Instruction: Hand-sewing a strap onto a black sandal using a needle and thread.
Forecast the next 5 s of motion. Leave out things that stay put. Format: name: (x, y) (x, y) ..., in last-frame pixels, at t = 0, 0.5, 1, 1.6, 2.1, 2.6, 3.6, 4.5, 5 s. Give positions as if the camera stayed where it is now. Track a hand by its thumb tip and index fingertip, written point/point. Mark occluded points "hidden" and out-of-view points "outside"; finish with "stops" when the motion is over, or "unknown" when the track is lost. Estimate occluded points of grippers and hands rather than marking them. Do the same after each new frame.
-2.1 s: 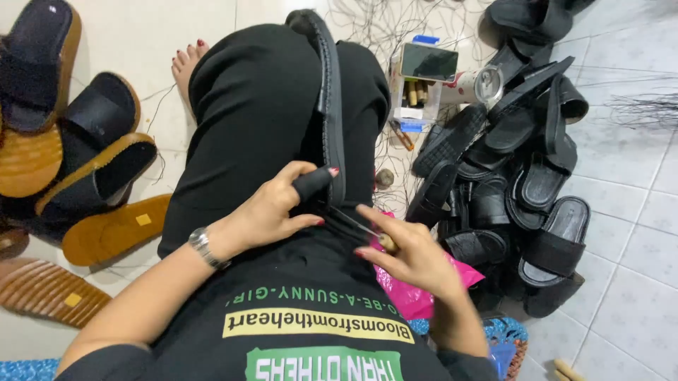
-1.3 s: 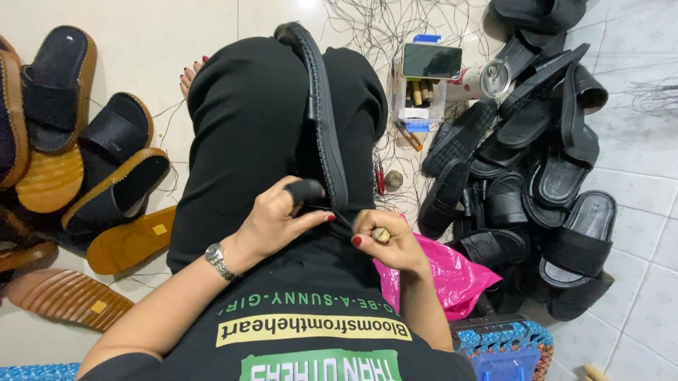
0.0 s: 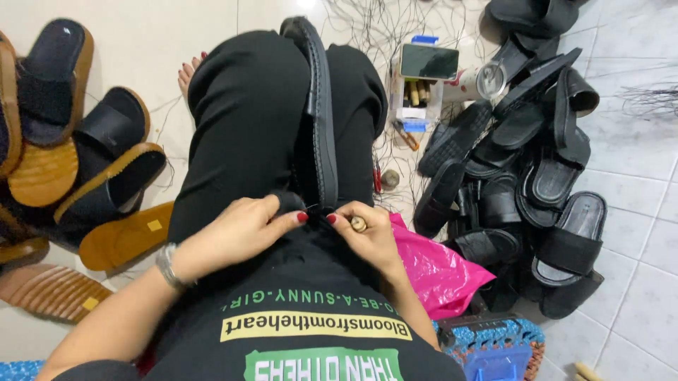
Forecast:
black slide sandal: (322, 112) (319, 102) (322, 111) (320, 99) (320, 98) (315, 108) (323, 111) (324, 116) (310, 119)
wooden-handled sewing awl: (358, 223) (354, 207) (357, 215) (358, 208) (338, 201) (333, 204) (376, 223) (406, 218) hidden
black sewing thread: (316, 210) (314, 195) (244, 191) hidden hidden hidden (333, 212) (354, 210) (354, 200)
left hand: (301, 218)/(268, 230) (303, 175)/(312, 183) (125, 147)/(86, 158) (328, 204)/(321, 167) (322, 206)/(317, 169) (303, 217)/(306, 221) (316, 207)/(316, 172) (334, 216)/(315, 208) (324, 201)/(293, 200)
right hand: (330, 217)/(333, 222) (326, 201)/(328, 212) (363, 227)/(341, 202) (362, 221)/(335, 196) (338, 211)/(327, 197) (345, 214)/(342, 205) (344, 219)/(343, 215) (374, 223)/(374, 223) (471, 259)/(484, 244)

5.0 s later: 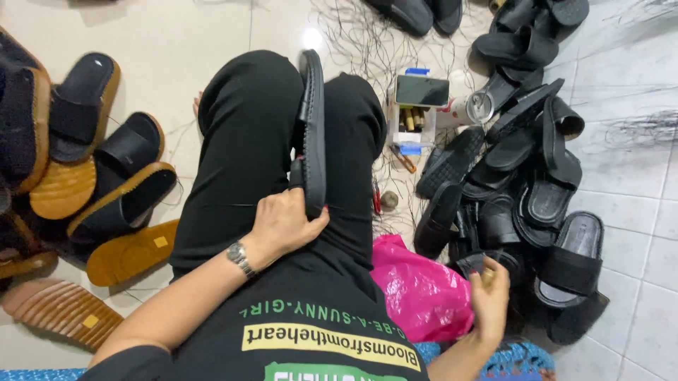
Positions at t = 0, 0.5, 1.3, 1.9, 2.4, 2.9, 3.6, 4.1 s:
black slide sandal: (312, 132) (300, 174) (293, 173) (293, 170) stops
left hand: (324, 208)/(296, 208) (296, 229)/(269, 233) (292, 226)/(266, 230) (291, 224)/(271, 225) (290, 222)/(268, 223) (287, 223)/(267, 221) (249, 214)/(253, 214) (248, 210)/(247, 199)
right hand: (470, 271)/(483, 256) (322, 243)/(305, 221) (316, 238)/(293, 215) (298, 223)/(277, 207) (290, 222)/(272, 194) (282, 217)/(273, 187) (297, 225)/(292, 206) (289, 223)/(282, 209)

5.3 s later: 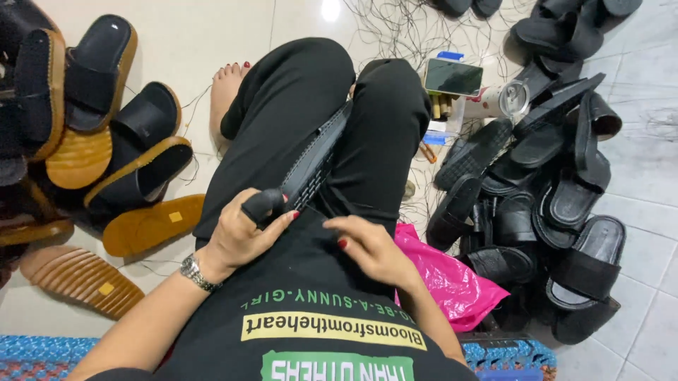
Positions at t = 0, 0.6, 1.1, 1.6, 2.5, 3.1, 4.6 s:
wooden-handled sewing awl: hidden (354, 219) (337, 226) (474, 257) hidden hidden hidden
black sewing thread: hidden (324, 200) (367, 208) (369, 208) (373, 208) (365, 203) (365, 203)
left hand: (292, 210)/(281, 202) (302, 216)/(285, 190) (308, 219)/(294, 181) (304, 219)/(291, 196) (324, 239)/(295, 189) (306, 217)/(282, 226) (294, 224)/(276, 217)
right hand: (343, 239)/(327, 221) (334, 222)/(331, 212) (341, 232)/(334, 222) (556, 267)/(550, 268) (347, 233)/(328, 213) (314, 221)/(305, 200) (315, 225)/(307, 213)

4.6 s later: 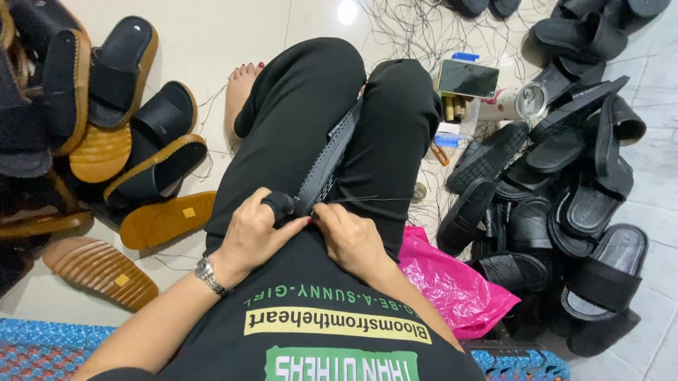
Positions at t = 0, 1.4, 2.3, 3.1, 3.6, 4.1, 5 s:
black slide sandal: (327, 161) (324, 158) (317, 157) (383, 183) (412, 119) (413, 70) (360, 146)
wooden-handled sewing awl: hidden (577, 280) (424, 185) (549, 227) (499, 206) (510, 167) (396, 91)
black sewing thread: (373, 198) (392, 200) hidden hidden hidden hidden (312, 157)
left hand: (301, 218)/(284, 211) (307, 206)/(291, 181) (308, 134)/(284, 78) (357, 207)/(373, 170) (347, 149)/(393, 69) (416, 204)/(379, 111) (233, 135)/(238, 87)
right hand: (322, 220)/(314, 207) (641, 289)/(662, 286) (400, 174)/(407, 156) (527, 195)/(540, 186) (462, 205)/(489, 176) (485, 131)/(505, 102) (373, 105)/(374, 93)

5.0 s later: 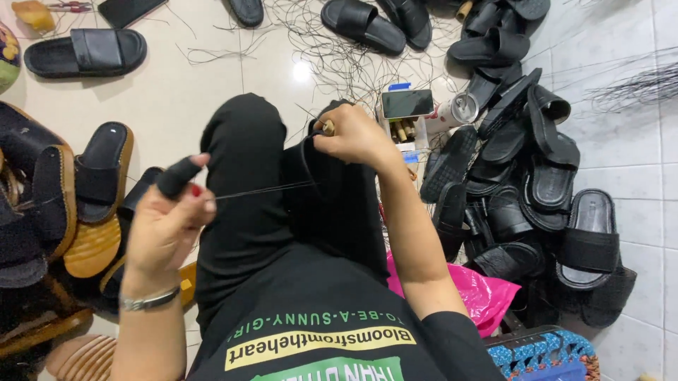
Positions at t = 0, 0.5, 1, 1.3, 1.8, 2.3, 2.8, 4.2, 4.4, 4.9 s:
black slide sandal: (314, 178) (311, 172) (318, 169) (334, 165) (336, 165) (335, 165) (334, 166) (329, 167) (323, 170) (319, 171)
wooden-handled sewing awl: (328, 127) (336, 187) (340, 186) (358, 184) (356, 183) (353, 182) (355, 190) (339, 184) (336, 189) (333, 195)
black sewing thread: (263, 190) (285, 180) (306, 170) (306, 170) (306, 170) (306, 170) (306, 170) hidden hidden (309, 186)
left hand: (200, 192)/(197, 154) (296, 218)/(278, 147) (328, 206)/(318, 150) (341, 202)/(337, 151) (341, 202)/(330, 164) (339, 200)/(326, 164) (338, 204)/(330, 158) (336, 200)/(325, 162) (321, 206)/(304, 190) (310, 210)/(319, 200)
right hand: (312, 142)/(313, 133) (353, 204)/(333, 176) (356, 198)/(330, 181) (373, 196)/(346, 179) (368, 195)/(346, 181) (362, 194)/(343, 176) (365, 203)/(352, 188) (353, 190)/(342, 181) (348, 198)/(341, 185) (348, 205)/(344, 193)

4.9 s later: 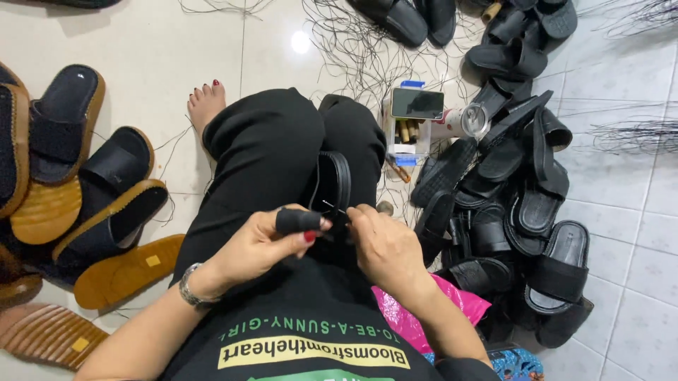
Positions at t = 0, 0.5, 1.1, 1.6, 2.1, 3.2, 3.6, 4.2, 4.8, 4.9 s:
wooden-handled sewing awl: (339, 211) (393, 239) (387, 237) (389, 228) (529, 226) (358, 228) (363, 219) (366, 220) (368, 222) (371, 223)
black sewing thread: (326, 217) (360, 221) (348, 225) (341, 227) (371, 209) (323, 212) (328, 200) (251, 185) (222, 185) (222, 185)
left hand: (316, 231)/(327, 220) (320, 224)/(331, 191) (326, 214)/(328, 175) (322, 220)/(325, 208) (138, 118)/(105, 134) (311, 202)/(283, 218) (317, 186)/(288, 213) (202, 161)/(196, 173) (318, 228)/(312, 175) (329, 217)/(316, 189)
right hand: (353, 223)/(352, 210) (408, 270)/(386, 230) (350, 241)/(355, 241) (367, 232)/(359, 233) (558, 220)/(559, 221) (334, 218)/(332, 222) (336, 202)/(336, 209) (366, 271)/(339, 257) (376, 231)/(339, 207) (377, 237)/(345, 205)

